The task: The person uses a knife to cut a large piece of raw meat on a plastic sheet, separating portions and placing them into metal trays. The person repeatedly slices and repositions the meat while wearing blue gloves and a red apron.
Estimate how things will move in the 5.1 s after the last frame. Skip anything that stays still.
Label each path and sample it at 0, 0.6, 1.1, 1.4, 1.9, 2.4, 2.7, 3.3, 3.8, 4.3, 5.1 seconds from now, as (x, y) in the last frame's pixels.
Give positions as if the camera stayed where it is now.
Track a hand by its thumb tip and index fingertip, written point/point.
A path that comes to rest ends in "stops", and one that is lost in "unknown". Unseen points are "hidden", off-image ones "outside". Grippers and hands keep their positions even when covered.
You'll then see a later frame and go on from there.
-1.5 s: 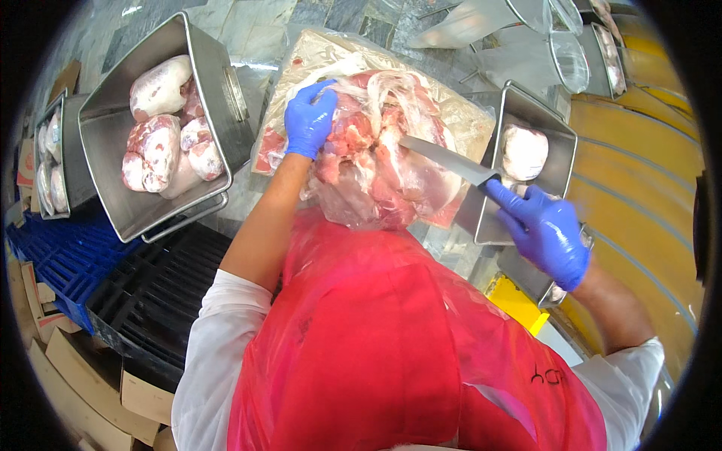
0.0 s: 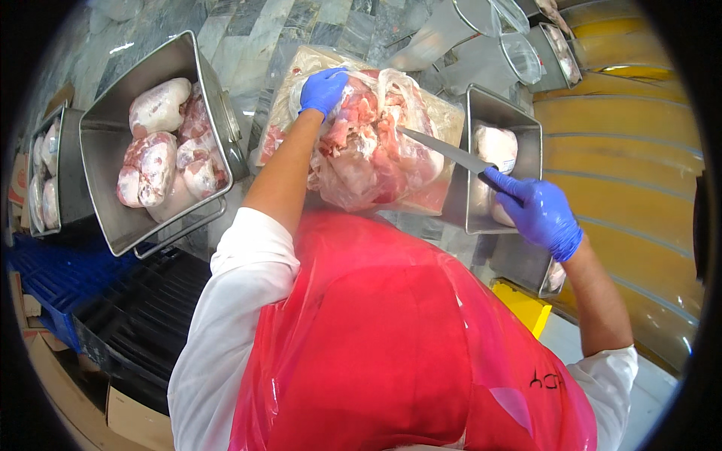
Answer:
long knife with black handle: (463, 158) (442, 150) (428, 170) (418, 170) (449, 176) (467, 149) (448, 142) (422, 173) (468, 172) (446, 177) (413, 185)
left hand: (342, 75)/(343, 71) (344, 81)/(342, 78) (331, 76)/(330, 82) (338, 69)/(326, 72) (365, 96)/(342, 67) (368, 94)/(348, 69) (364, 95)/(346, 70) (358, 98)/(343, 73) (362, 92)/(343, 68) (367, 93)/(347, 68) (357, 87)/(338, 65)
right hand: (501, 199)/(490, 175) (470, 185)/(457, 159) (442, 206)/(441, 187) (425, 204)/(428, 185) (471, 222)/(469, 197) (514, 181)/(495, 157) (490, 175)/(469, 150) (433, 213)/(433, 190) (509, 216)/(497, 190) (472, 219)/(466, 195) (420, 220)/(427, 202)

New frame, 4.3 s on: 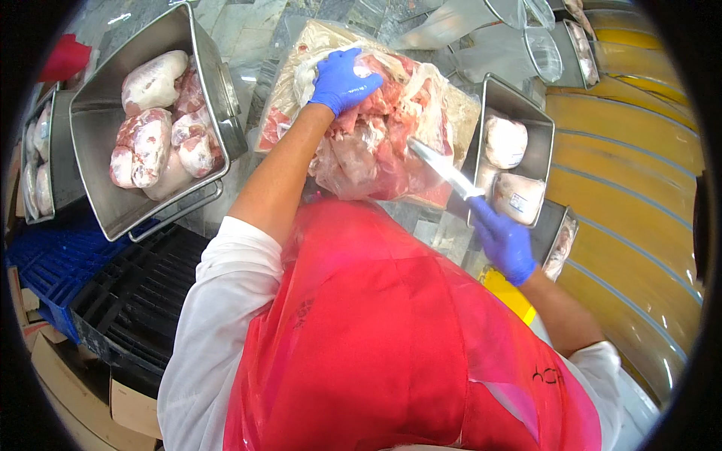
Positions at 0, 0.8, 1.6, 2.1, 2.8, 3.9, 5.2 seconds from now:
long knife with black handle: (455, 178) (418, 177) (421, 178) (420, 174) (430, 184) (427, 197) (450, 246)
left hand: (377, 77)/(357, 48) (366, 70)/(347, 44) (410, 88)/(399, 95) (377, 18)/(370, 22) (417, 100)/(412, 84) (380, 103)/(397, 82) (388, 92)/(369, 64)
right hand: (477, 225)/(474, 199) (422, 213)/(431, 196) (423, 212)/(433, 193) (424, 210)/(433, 191) (437, 222)/(448, 198) (443, 252)/(450, 227) (456, 280)/(464, 254)

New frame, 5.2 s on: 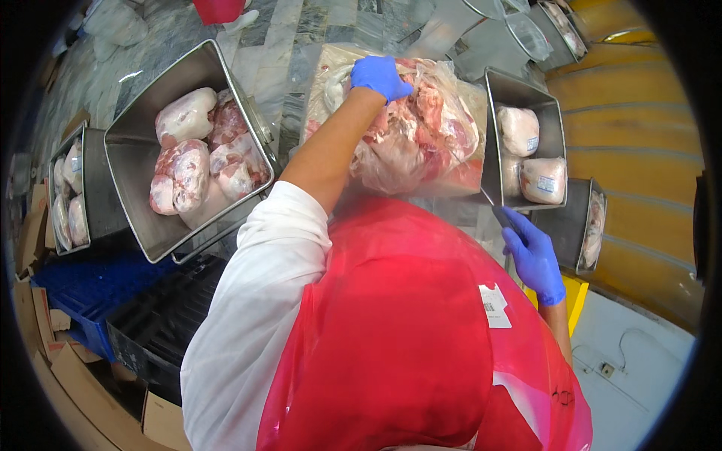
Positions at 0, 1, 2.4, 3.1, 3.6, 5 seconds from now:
long knife with black handle: (492, 204) (452, 154) (462, 183) (462, 160) (452, 166) (439, 151)
left hand: (409, 88)/(387, 69) (408, 82)/(393, 71) (398, 113)/(404, 113) (406, 103)/(406, 74) (400, 105)/(393, 72) (399, 105)/(387, 75)
right hand: (505, 233)/(506, 210) (469, 185)/(468, 161) (483, 221)/(486, 213) (487, 206)/(481, 180) (465, 205)/(463, 183) (445, 197)/(451, 177)

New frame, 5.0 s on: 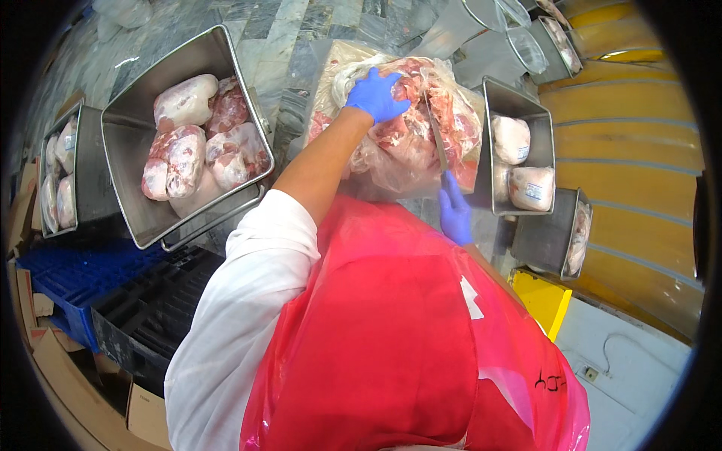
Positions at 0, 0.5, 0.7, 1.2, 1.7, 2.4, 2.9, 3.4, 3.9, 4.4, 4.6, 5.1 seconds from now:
long knife with black handle: (440, 150) (475, 150) (463, 163) (471, 165) (458, 166) (466, 171) (465, 152) (473, 156) (463, 167) (480, 185) (479, 192) (503, 145)
left hand: (406, 104)/(395, 75) (406, 106)/(399, 76) (405, 106)/(399, 77) (404, 100)/(397, 73) (406, 101)/(398, 73) (404, 101)/(394, 70) (405, 103)/(394, 71) (402, 104)/(392, 71) (400, 102)/(389, 72) (424, 114)/(444, 93) (423, 115)/(440, 98) (415, 96)/(415, 83)
right hand: (444, 194)/(450, 176) (500, 182)/(494, 163) (475, 202)/(477, 180) (487, 205)/(487, 182) (460, 200)/(466, 179) (477, 215)/(482, 190) (489, 180)/(490, 165) (492, 171)/(495, 178) (484, 190)/(484, 200) (492, 227)/(497, 219) (491, 235)/(494, 222) (532, 180)/(526, 156)

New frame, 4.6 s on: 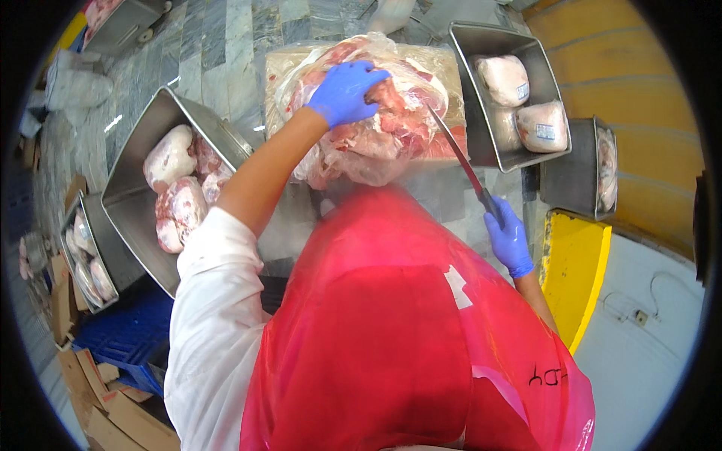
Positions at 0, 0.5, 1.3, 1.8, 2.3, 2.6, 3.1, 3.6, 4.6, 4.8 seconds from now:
long knife with black handle: (466, 167) (470, 112) (442, 131) (453, 132) (467, 164) (465, 150) (488, 164) (479, 183) (450, 101) (431, 72)
left hand: (376, 102)/(388, 77) (356, 87)/(353, 72) (328, 71)/(334, 67) (366, 99)/(378, 63) (377, 91)/(387, 61) (386, 75)/(371, 65) (373, 107)/(391, 76) (389, 90)/(389, 71) (368, 114)/(360, 102) (370, 105)/(366, 101)
right hand: (489, 213)/(491, 197) (517, 146)/(502, 119) (468, 163)/(465, 140) (483, 171)/(480, 144) (501, 208)/(499, 179) (499, 193)/(495, 164) (514, 213)/(514, 187) (502, 232)/(506, 204) (493, 137)/(481, 115) (471, 87)/(453, 71)

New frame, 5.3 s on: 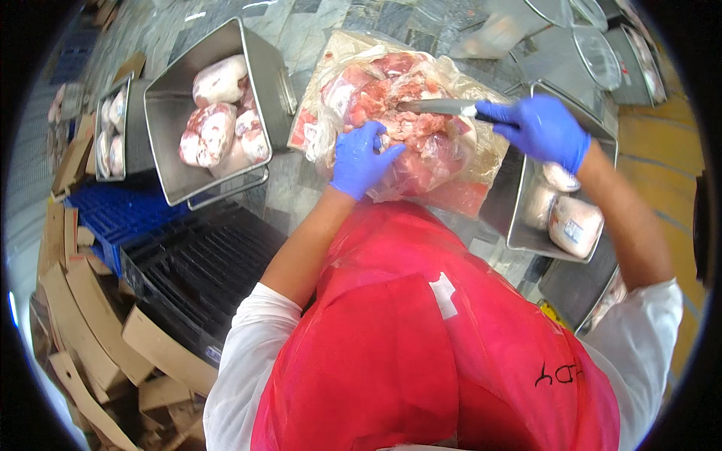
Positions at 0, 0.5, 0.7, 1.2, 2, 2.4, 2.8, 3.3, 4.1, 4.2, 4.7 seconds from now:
long knife with black handle: (453, 107) (456, 132) (470, 146) (482, 120) (447, 95) (474, 115) (461, 132) (490, 135) (447, 87) (457, 89) (468, 130)
left hand: (400, 146)/(387, 131) (391, 124)/(384, 120) (387, 122)/(381, 122) (385, 123)/(376, 116) (369, 126)/(344, 85) (366, 119)/(337, 82) (362, 120)/(336, 80) (365, 114)/(331, 82) (376, 123)/(369, 124) (375, 122)/(368, 124) (360, 119)/(348, 122)
right hand: (499, 129)/(486, 110) (488, 173)/(485, 150) (495, 188)/(496, 163) (530, 148)/(513, 126) (504, 111)/(474, 92) (527, 146)/(505, 122) (488, 175)/(486, 151) (539, 174)/(525, 146) (491, 98)/(480, 84) (506, 109)/(491, 91) (500, 170)/(494, 145)

